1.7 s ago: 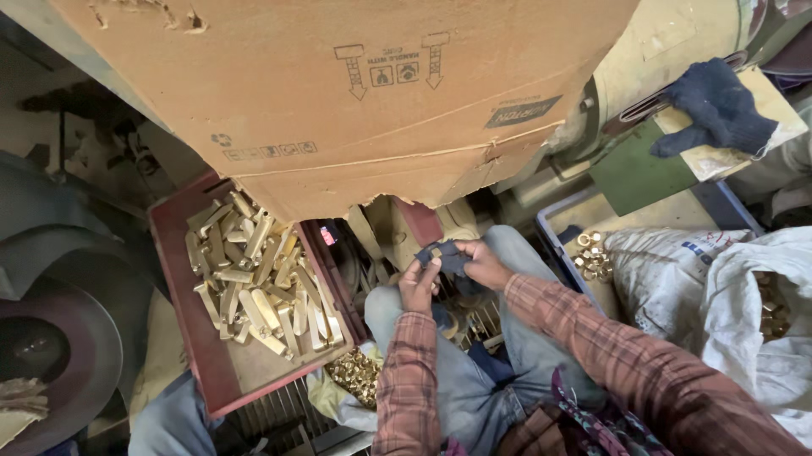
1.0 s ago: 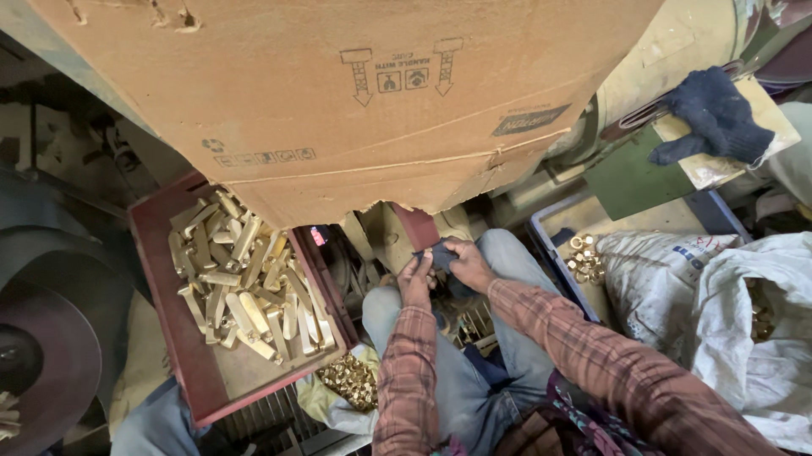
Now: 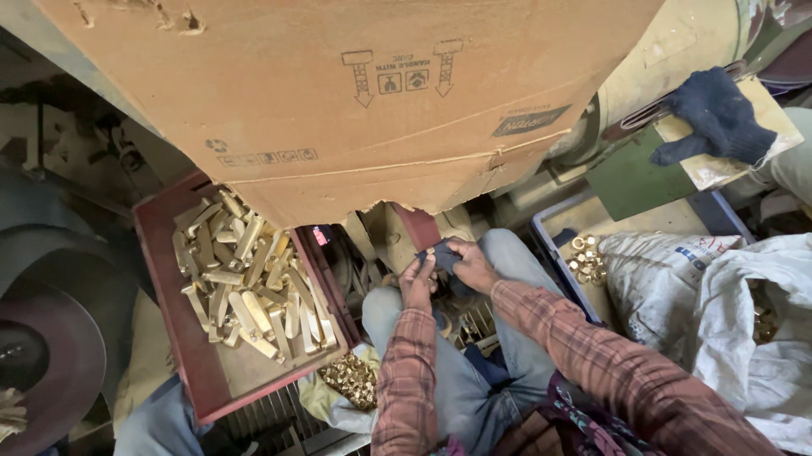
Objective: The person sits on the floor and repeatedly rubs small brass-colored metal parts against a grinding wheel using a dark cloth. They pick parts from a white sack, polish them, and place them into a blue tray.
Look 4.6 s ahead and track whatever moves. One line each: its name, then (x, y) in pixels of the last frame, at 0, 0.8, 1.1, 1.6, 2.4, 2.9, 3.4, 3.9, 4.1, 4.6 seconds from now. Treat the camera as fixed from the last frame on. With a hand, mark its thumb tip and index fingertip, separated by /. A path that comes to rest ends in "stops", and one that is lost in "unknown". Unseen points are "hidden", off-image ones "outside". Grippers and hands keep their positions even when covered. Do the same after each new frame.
dark blue cloth: (445, 256) (447, 256) (444, 257) (448, 260) (449, 256) (447, 256) (446, 256) (448, 257) (446, 255) (463, 258)
small brass nut: (430, 252) (431, 252) (429, 252) (434, 256) (434, 251) (432, 254) (431, 252) (433, 252) (430, 252) (448, 254)
right hand: (451, 265)/(435, 255) (456, 267)/(439, 254) (451, 264)/(435, 254) (452, 271)/(440, 261) (459, 267)/(439, 253) (454, 267)/(438, 255) (454, 265)/(438, 254) (455, 267)/(438, 253) (455, 266)/(436, 254) (473, 267)/(459, 256)

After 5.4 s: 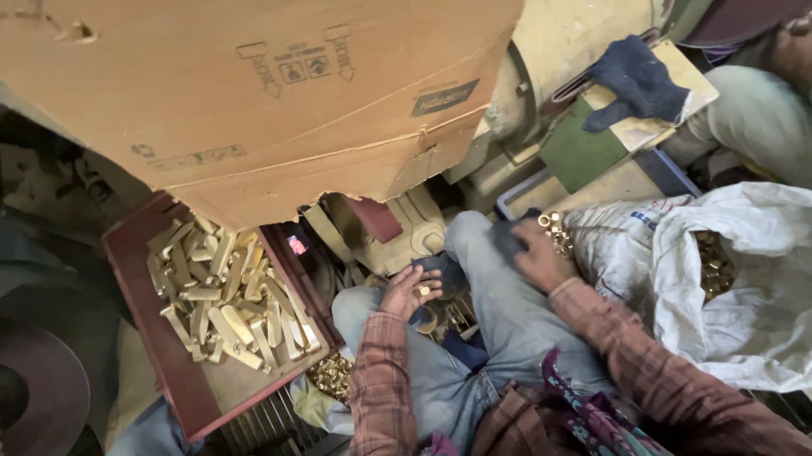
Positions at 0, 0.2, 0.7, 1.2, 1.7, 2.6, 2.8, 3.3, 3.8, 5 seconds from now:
dark blue cloth: (507, 238) (445, 278) (432, 262) (445, 259) (431, 265) (414, 249) stops
small brass nut: (424, 291) (426, 288) (414, 263) (417, 265) (413, 260) (399, 246) (399, 246) (405, 249) (397, 246) (398, 246)
left hand: (417, 269)/(424, 267) (413, 262)/(430, 263) (410, 270)/(416, 260) (413, 271)/(414, 257) (417, 273)/(417, 258) (401, 252)/(403, 247) (402, 249)/(404, 246) (405, 258)/(405, 252) (398, 250)/(402, 246) (400, 251)/(404, 246)
right hand: (511, 248)/(510, 233) (453, 295)/(442, 282) (441, 269)/(425, 257) (445, 263)/(438, 252) (436, 274)/(427, 265) (424, 258)/(408, 246) (423, 257)/(404, 245) (417, 257)/(409, 253) (420, 258)/(403, 247) (418, 255)/(405, 247)

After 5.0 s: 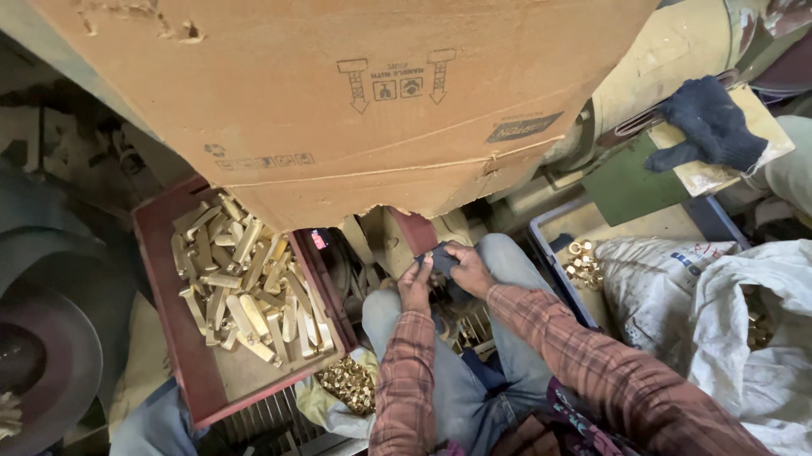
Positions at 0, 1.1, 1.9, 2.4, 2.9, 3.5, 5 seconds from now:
dark blue cloth: (443, 260) (444, 260) (442, 258) (442, 259) (444, 260) (442, 259) (569, 251)
left hand: (428, 260)/(432, 256) (430, 259)/(434, 257) (428, 263)/(431, 259) (429, 261)/(432, 259) (429, 265)/(431, 260) (428, 263)/(430, 257) (460, 297)/(446, 291)
right hand: (448, 268)/(435, 258) (451, 269)/(434, 256) (448, 267)/(435, 256) (447, 267)/(435, 257) (450, 268)/(439, 258) (452, 270)/(436, 258) (576, 267)/(570, 252)

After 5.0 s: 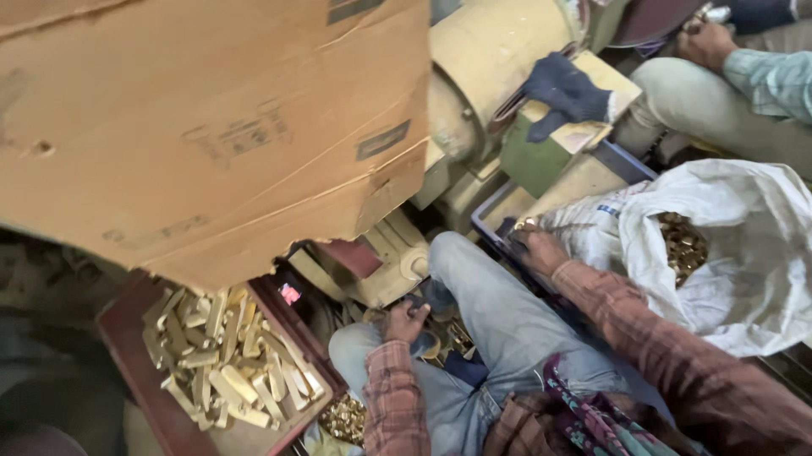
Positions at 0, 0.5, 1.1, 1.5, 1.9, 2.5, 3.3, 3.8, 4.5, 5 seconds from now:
dark blue cloth: (511, 238) (574, 243) (634, 261) hidden hidden hidden hidden (651, 252) (573, 251) (480, 310)
handful of brass nuts: hidden hidden hidden hidden hidden hidden hidden hidden (557, 280) (461, 320)
left hand: (429, 308)/(416, 306) (433, 315)/(422, 311) (417, 324)/(404, 321) (421, 324)/(408, 321) (420, 326)/(408, 321) (427, 324)/(415, 316) (433, 319)/(424, 310) (433, 318)/(424, 311) (476, 304)/(479, 287) (430, 307)/(458, 284)
right hand: (521, 251)/(512, 239) (584, 256)/(578, 236) (621, 257)/(629, 248) (621, 262)/(630, 241) (619, 261)/(630, 245) (613, 261)/(620, 247) (614, 276)/(611, 266) (647, 258)/(649, 246) (573, 241)/(556, 244) (478, 311)/(466, 293)

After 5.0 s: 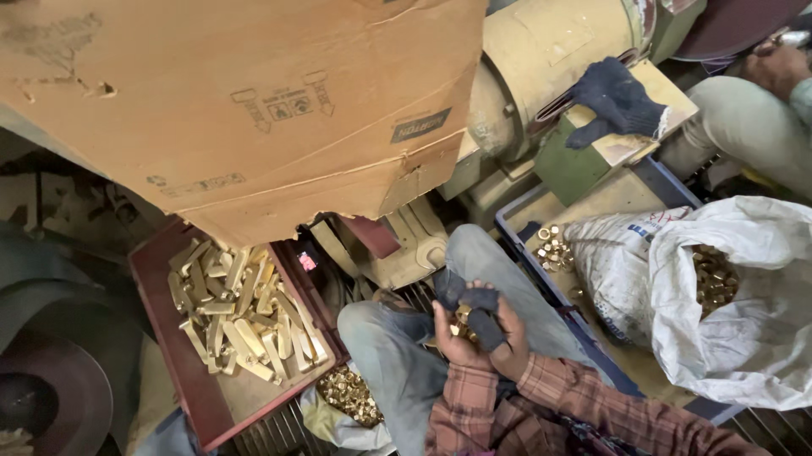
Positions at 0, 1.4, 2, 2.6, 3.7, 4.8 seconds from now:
dark blue cloth: (482, 317) (442, 311) (454, 266) (452, 265) (419, 273) (415, 262)
handful of brass nuts: (462, 323) (424, 344) (447, 373) (441, 357) (407, 297) (411, 288)
small brass nut: hidden (426, 309) (438, 250) (437, 249) (404, 270) (403, 258)
left hand: (433, 305)/(465, 286) (418, 313)/(426, 303) (458, 350)/(461, 304) (441, 327)/(446, 326) (409, 281)/(409, 277) (405, 263)/(409, 261)
right hand: (480, 317)/(470, 297) (438, 321)/(436, 304) (454, 264)/(442, 258) (447, 262)/(436, 254) (421, 281)/(412, 272) (425, 270)/(406, 260)

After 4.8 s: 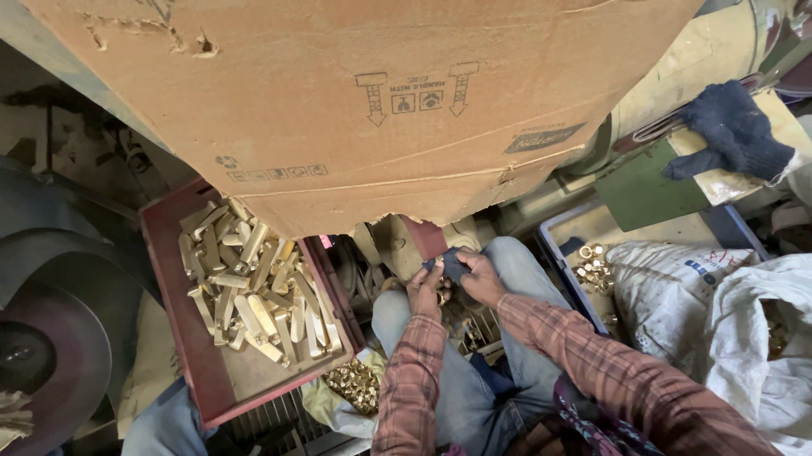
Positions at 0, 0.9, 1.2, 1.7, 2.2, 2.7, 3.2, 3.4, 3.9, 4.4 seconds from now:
handful of brass nuts: (443, 291) (436, 301) (436, 299) (436, 297) (433, 305) (433, 296) (432, 305) (434, 305) (436, 298) (433, 305)

